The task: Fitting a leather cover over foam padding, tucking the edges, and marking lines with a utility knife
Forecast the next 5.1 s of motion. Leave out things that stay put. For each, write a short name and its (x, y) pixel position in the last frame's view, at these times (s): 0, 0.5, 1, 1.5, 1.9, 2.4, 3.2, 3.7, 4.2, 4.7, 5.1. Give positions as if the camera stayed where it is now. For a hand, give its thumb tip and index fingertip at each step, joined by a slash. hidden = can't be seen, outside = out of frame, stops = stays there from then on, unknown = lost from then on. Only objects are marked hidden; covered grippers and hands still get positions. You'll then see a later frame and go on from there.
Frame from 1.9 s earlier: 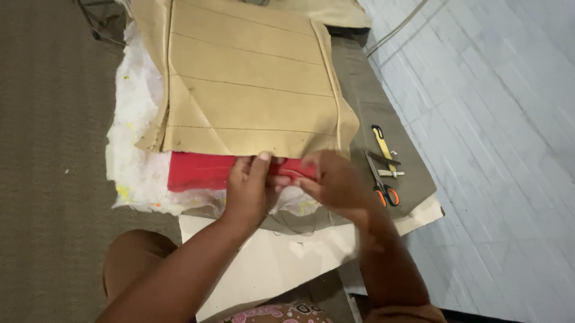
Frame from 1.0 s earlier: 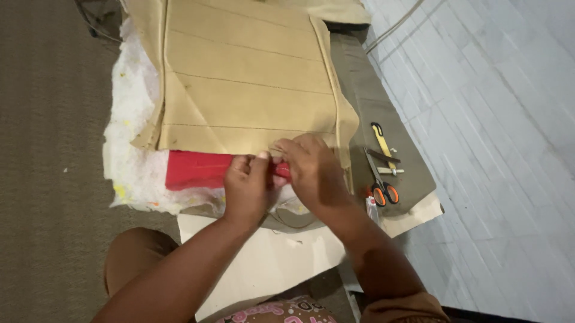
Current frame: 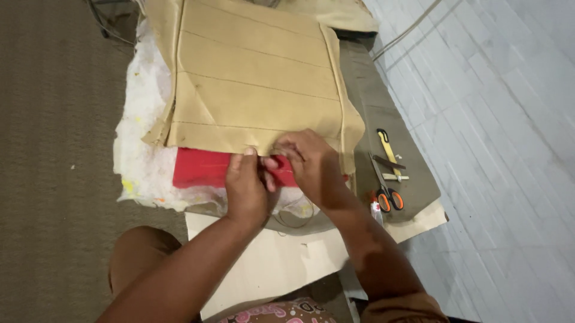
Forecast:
sewing needle with thread: (273, 149) (269, 148) (264, 146) (258, 145) hidden hidden (321, 157) (318, 157) (315, 153) (303, 148) (301, 152)
left hand: (250, 150)/(260, 154) (255, 158)/(259, 157) (260, 152)/(259, 167) (244, 153)/(259, 157) (226, 147)/(265, 151) (305, 158)/(299, 168) (294, 156)/(296, 166) (290, 156)/(291, 165) (299, 151)/(301, 160) (299, 155)/(301, 169) (296, 163)/(298, 179)
right hand: (283, 147)/(278, 147) (249, 143)/(251, 139) (282, 243)/(279, 247) (253, 149)/(267, 147) (277, 225)/(288, 228) (340, 160)/(331, 155) (330, 164)/(325, 161) (330, 164)/(321, 161) (322, 157)/(316, 155) (315, 155)/(315, 146) (313, 161)/(319, 146)

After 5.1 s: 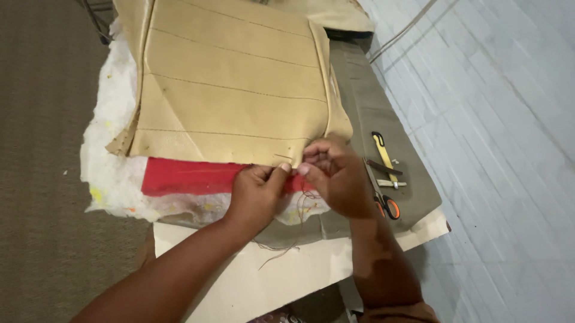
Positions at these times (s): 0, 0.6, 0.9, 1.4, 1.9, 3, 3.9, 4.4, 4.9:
sewing needle with thread: (286, 157) (288, 163) (281, 162) (254, 297) hidden (305, 165) stops
left hand: (282, 169)/(284, 186) (286, 190)/(286, 191) (273, 153)/(287, 183) (289, 165)/(293, 185) (280, 166)/(287, 178) (289, 172)/(289, 189) (286, 169)/(292, 184) stops
right hand: (299, 167)/(305, 150) (294, 161)/(295, 157) (290, 159)/(287, 159) (268, 292)/(266, 296) (286, 175)/(298, 171) (327, 175)/(315, 168) (331, 170)/(321, 170) (329, 172)/(318, 171) (324, 175)/(312, 173)

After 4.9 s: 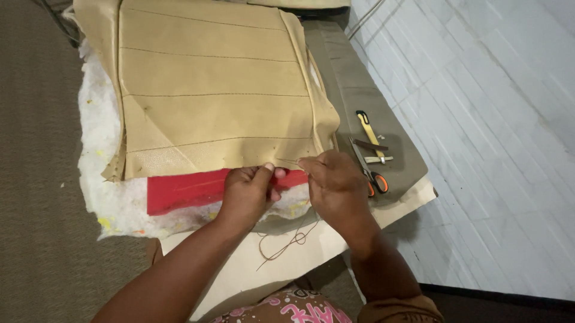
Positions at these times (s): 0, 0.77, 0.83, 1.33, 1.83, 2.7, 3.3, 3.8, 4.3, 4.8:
sewing needle with thread: (288, 161) (281, 158) (281, 159) (276, 158) (254, 155) hidden hidden hidden (280, 159) (272, 160)
left hand: (272, 167)/(283, 176) (253, 163)/(271, 176) (253, 163)/(271, 178) (259, 159)/(274, 174) (267, 163)/(270, 176) (280, 172)/(274, 170) (255, 156)/(267, 176) (258, 161)/(266, 178) (266, 166)/(269, 179) (265, 168)/(268, 180)
right hand: (312, 168)/(300, 168) (296, 156)/(288, 158) (295, 157)/(288, 158) (283, 157)/(279, 153) (280, 155)/(279, 149) (243, 250)/(235, 251) (266, 168)/(273, 164) (287, 264)/(275, 241) (298, 162)/(297, 167) (286, 156)/(280, 163)

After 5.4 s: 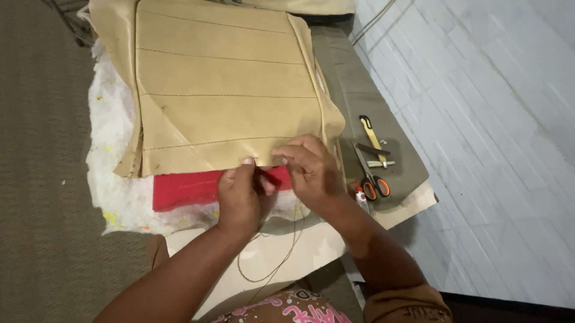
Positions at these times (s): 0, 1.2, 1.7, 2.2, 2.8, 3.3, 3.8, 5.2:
sewing needle with thread: (271, 157) (255, 157) (261, 157) (268, 158) (262, 159) (254, 158) (215, 161) (235, 165)
left hand: (251, 162)/(265, 173) (240, 156)/(249, 169) (240, 159)/(258, 164) (249, 164)/(249, 170) (240, 163)/(242, 167) (233, 162)/(238, 171) (232, 164)/(239, 168) (223, 166)/(236, 174)
right hand: (286, 154)/(275, 155) (248, 166)/(262, 157) (272, 256)/(283, 259) (294, 165)/(281, 162) (274, 157)/(269, 162) (263, 158)/(257, 156) (242, 155)/(239, 151) (235, 188)/(247, 192)

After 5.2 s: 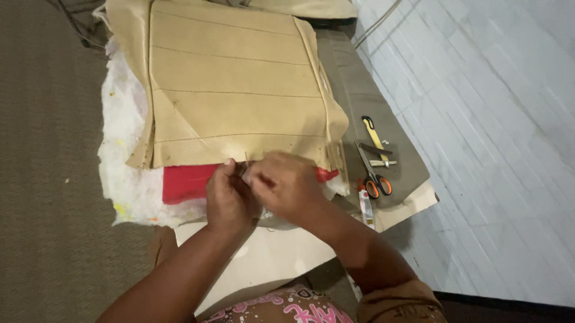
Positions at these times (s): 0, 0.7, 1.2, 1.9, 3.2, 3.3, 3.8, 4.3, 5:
yellow and black utility knife: (375, 138) (375, 138) (375, 138) (375, 138) (373, 135) (364, 124) (379, 126) (374, 104) (290, 109)
left hand: (232, 163)/(245, 170) (254, 160)/(257, 171) (253, 170)/(261, 185) (271, 183)/(269, 160) (272, 164)/(270, 157) (272, 165)/(270, 160) (274, 162)/(272, 157) (272, 165)/(268, 164) (280, 174)/(267, 128)
right hand: (246, 182)/(256, 186) (371, 107)/(373, 101) (268, 192)/(260, 135) (267, 187)/(270, 159) (374, 138)/(382, 141) (368, 131)/(374, 126) (379, 130)/(377, 113) (371, 107)/(383, 103) (288, 116)/(284, 105)

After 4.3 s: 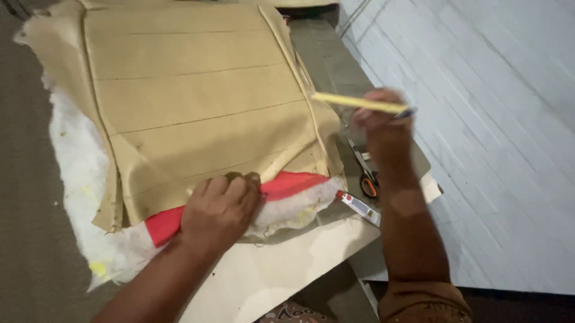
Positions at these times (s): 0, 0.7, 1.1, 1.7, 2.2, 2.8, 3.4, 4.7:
yellow and black utility knife: (364, 104) (271, 130) (207, 141) (311, 134) (285, 146) (267, 172) (350, 156) (330, 136)
left hand: (256, 187)/(251, 186) (266, 195)/(245, 147) (271, 196)/(248, 160) (268, 197)/(244, 155) (268, 201)/(245, 164) (268, 213)/(254, 184) (267, 207)/(254, 185) (270, 208)/(259, 177)
right hand: (360, 106)/(373, 100) (265, 132)/(260, 120) (199, 141)/(194, 127) (306, 132)/(309, 124) (282, 155)/(287, 139) (264, 181)/(264, 172) (340, 161)/(345, 156) (321, 137)/(332, 134)

